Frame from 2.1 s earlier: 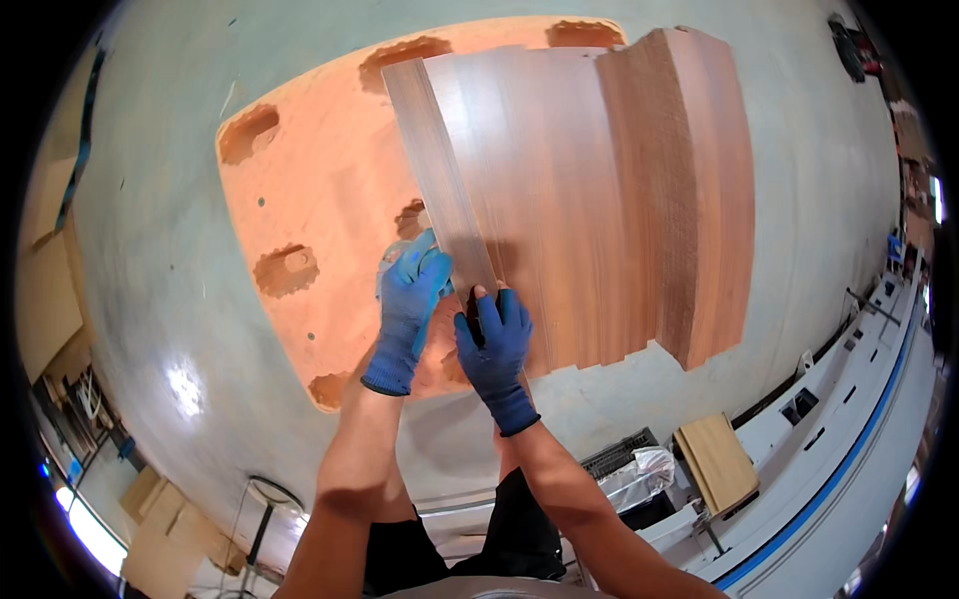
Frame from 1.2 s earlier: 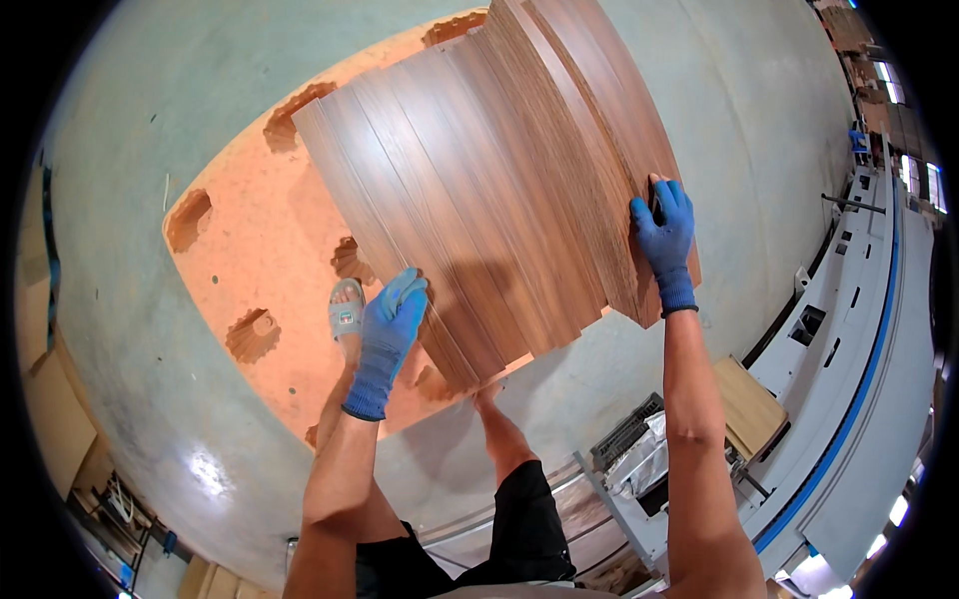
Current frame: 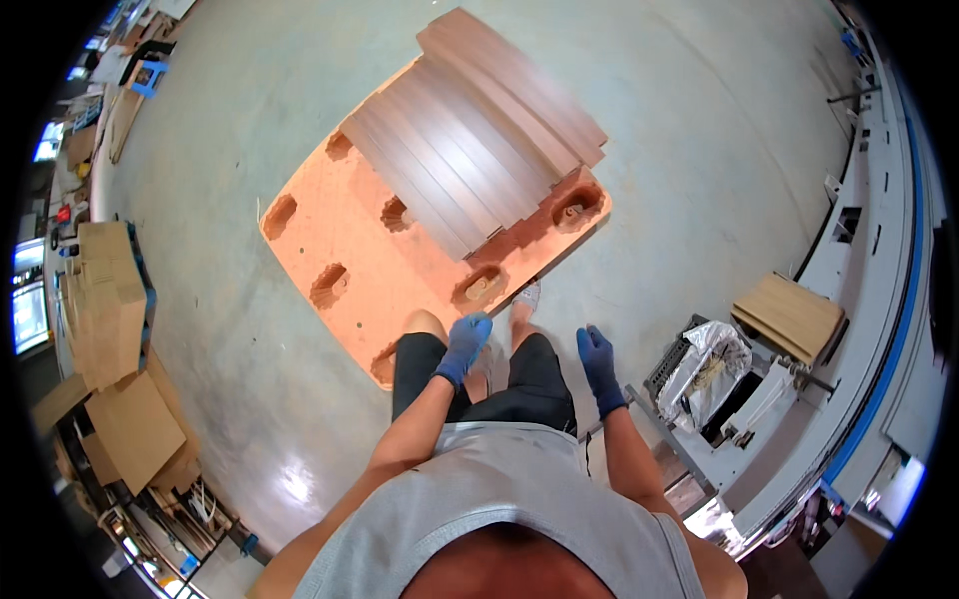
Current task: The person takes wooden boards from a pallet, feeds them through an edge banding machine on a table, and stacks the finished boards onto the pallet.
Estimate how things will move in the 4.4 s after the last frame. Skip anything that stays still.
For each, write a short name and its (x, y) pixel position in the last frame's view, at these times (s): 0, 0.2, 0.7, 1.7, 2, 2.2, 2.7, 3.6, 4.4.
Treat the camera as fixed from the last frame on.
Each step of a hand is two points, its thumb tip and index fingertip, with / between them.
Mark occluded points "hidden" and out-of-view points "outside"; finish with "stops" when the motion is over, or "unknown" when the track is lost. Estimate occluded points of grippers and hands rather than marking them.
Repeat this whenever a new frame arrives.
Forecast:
left hand: (485, 322)/(486, 330) (472, 331)/(475, 336) (408, 395)/(413, 398) (443, 373)/(444, 373) (454, 361)/(454, 362) (438, 358)/(442, 362) (430, 378)/(430, 376) (516, 429)/(510, 427) (539, 462)/(531, 457)
right hand: (581, 332)/(580, 334) (590, 325)/(579, 323) (573, 237)/(560, 243) (530, 212)/(516, 213) (556, 238)/(546, 241) (563, 292)/(560, 299) (576, 460)/(570, 463) (618, 584)/(619, 579) (684, 573)/(693, 577)

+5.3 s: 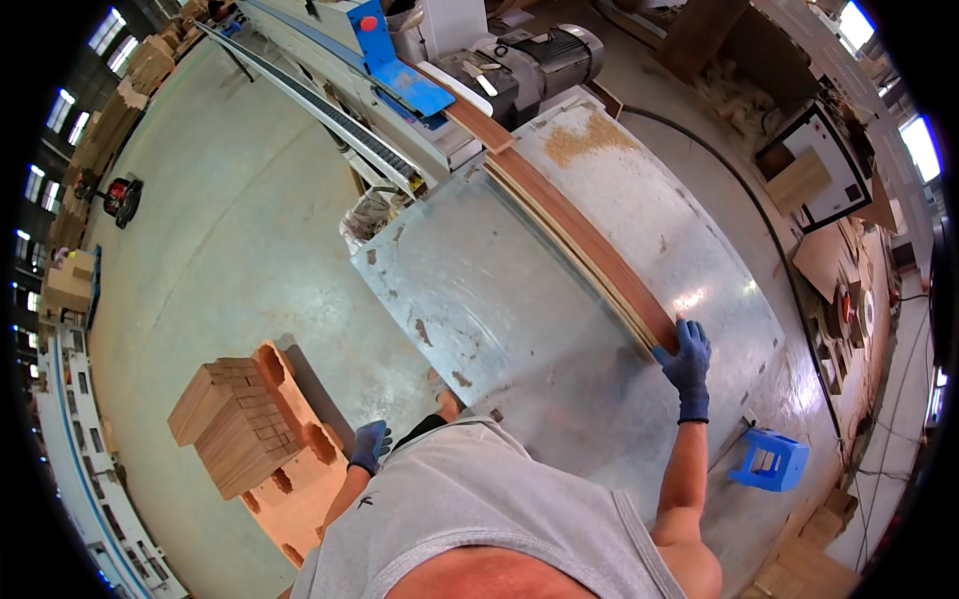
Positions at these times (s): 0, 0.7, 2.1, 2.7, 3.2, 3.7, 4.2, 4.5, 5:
bundle of brown wood-grain boards: (587, 252) (589, 252) (596, 236) (582, 246) (584, 245) (516, 314) (470, 376) (475, 360) (507, 339)
left hand: (383, 424)/(384, 426) (381, 442)/(385, 443) (395, 431)/(400, 438) (389, 446)/(395, 450) (393, 434)/(396, 434) (389, 387)/(396, 387) (355, 343)/(373, 329) (359, 314)/(375, 302) (380, 250)/(392, 242)
right hand: (662, 348)/(680, 316) (546, 207)/(554, 177) (643, 263)/(648, 242) (602, 248)/(600, 247) (602, 246)/(599, 244) (537, 342)/(534, 324) (510, 400)/(497, 364) (515, 391)/(500, 348) (513, 388)/(532, 342)

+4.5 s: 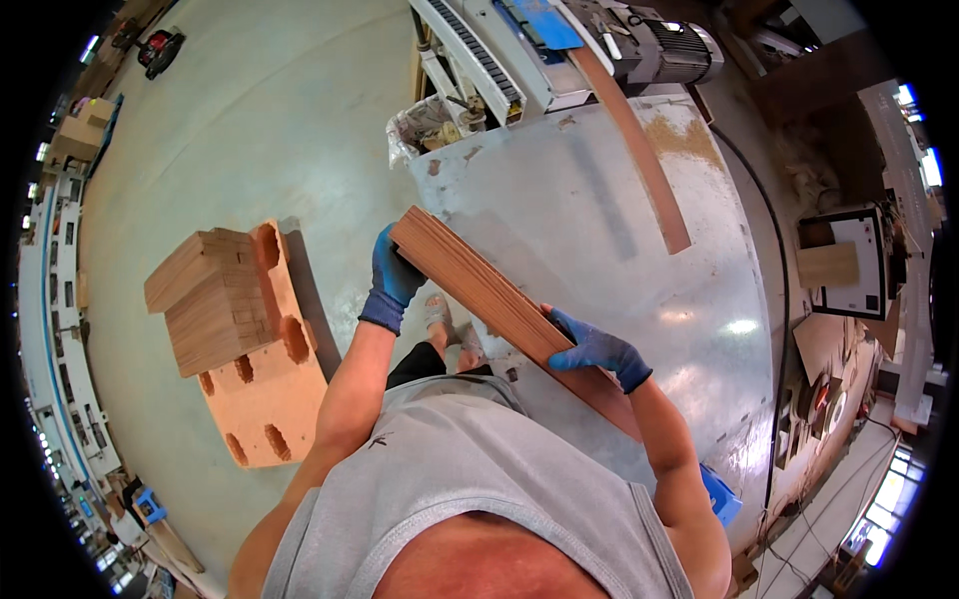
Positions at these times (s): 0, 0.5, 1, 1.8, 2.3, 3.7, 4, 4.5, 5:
bundle of brown wood-grain boards: (509, 314) (544, 300) (550, 305) (551, 314) (545, 303) (201, 333) (198, 315) (195, 296) (190, 296)
left hand: (399, 227)/(421, 218) (444, 165)/(457, 161) (499, 177)/(513, 183) (503, 192)/(519, 196) (436, 185)/(457, 183) (197, 335)/(202, 329) (197, 321)/(202, 317) (192, 299)/(198, 298) (184, 303)/(191, 301)
right hand: (551, 363)/(540, 311) (535, 353)/(572, 316) (535, 358)/(576, 321) (544, 364)/(586, 328) (543, 358)/(576, 323) (202, 330)/(211, 322) (216, 299)/(226, 291) (216, 280)/(225, 278) (209, 281)/(215, 282)

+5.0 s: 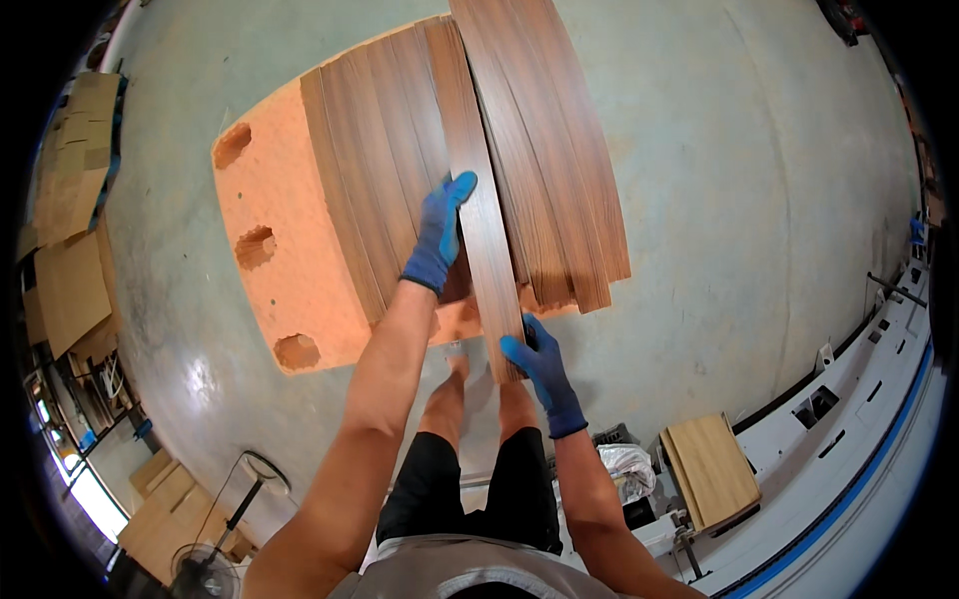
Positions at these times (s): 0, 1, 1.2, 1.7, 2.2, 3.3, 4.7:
bundle of brown wood-grain boards: (481, 202) (487, 192) (486, 190) (493, 182) (485, 163) (487, 171) (492, 177)
left hand: (465, 175)/(470, 170) (474, 131)/(457, 138) (471, 128)/(463, 138) (480, 118)/(457, 124) (477, 115)/(450, 124) (480, 122)/(443, 115) (448, 117)/(450, 127)
right hand: (505, 344)/(504, 319) (517, 297)/(510, 301) (516, 295)/(511, 297) (513, 292)/(509, 294) (571, 280)/(606, 248) (529, 310)/(543, 295) (535, 268)/(525, 261)

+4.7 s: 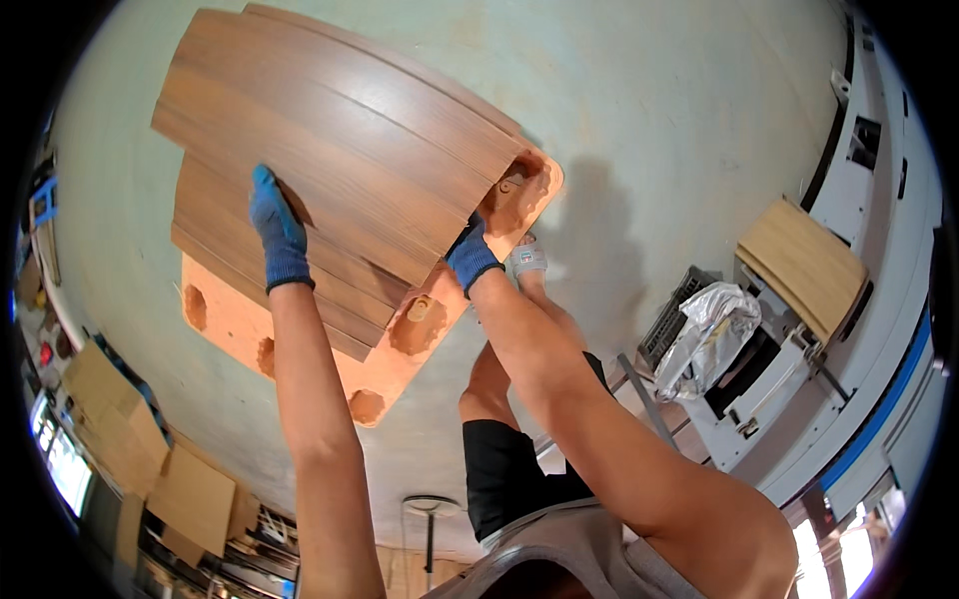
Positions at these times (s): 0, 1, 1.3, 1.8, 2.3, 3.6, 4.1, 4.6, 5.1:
bundle of brown wood-grain boards: (307, 192) (317, 180) (267, 214) (267, 214) (267, 214) hidden hidden hidden hidden
left hand: (258, 171)/(273, 172) (256, 171)/(271, 169) (259, 230)/(283, 224) (415, 401)/(419, 402) (400, 402)/(398, 410) (536, 491)/(524, 495) (531, 462)/(524, 461) (560, 452)/(550, 447) (600, 480)/(594, 465)
right hand: (469, 199)/(453, 201) (468, 215)/(457, 214) (557, 270)/(547, 276) (643, 374)/(637, 383) (597, 489)/(593, 493) (578, 535)/(572, 532) (585, 549)/(582, 544) (604, 566)/(608, 561) (614, 560)/(621, 560)

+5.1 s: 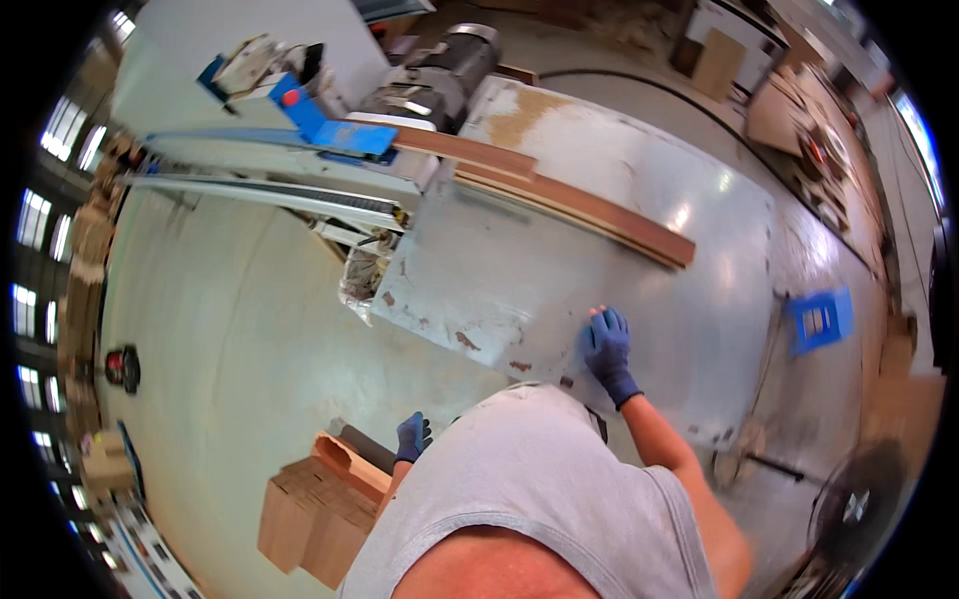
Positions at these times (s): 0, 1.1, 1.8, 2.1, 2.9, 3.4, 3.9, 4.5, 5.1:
single brown wood-grain board: hidden (476, 153) (476, 153) (476, 153) (476, 153) (476, 153) (504, 177) (596, 214) (566, 187)
left hand: (420, 414)/(422, 414) (416, 406)/(419, 409) (436, 437)/(438, 439) (429, 427)/(433, 428) (432, 424)/(435, 425) (433, 420)/(436, 421) (429, 415)/(432, 415) (440, 411)/(444, 414) (444, 403)/(448, 406)
right hand: (591, 332)/(594, 314) (587, 327)/(588, 312) (587, 327)/(588, 312) (588, 327)/(589, 312) (587, 326)/(589, 311) (583, 313)/(585, 300) (523, 195)/(518, 163) (628, 224)/(622, 201) (590, 211)/(598, 182)

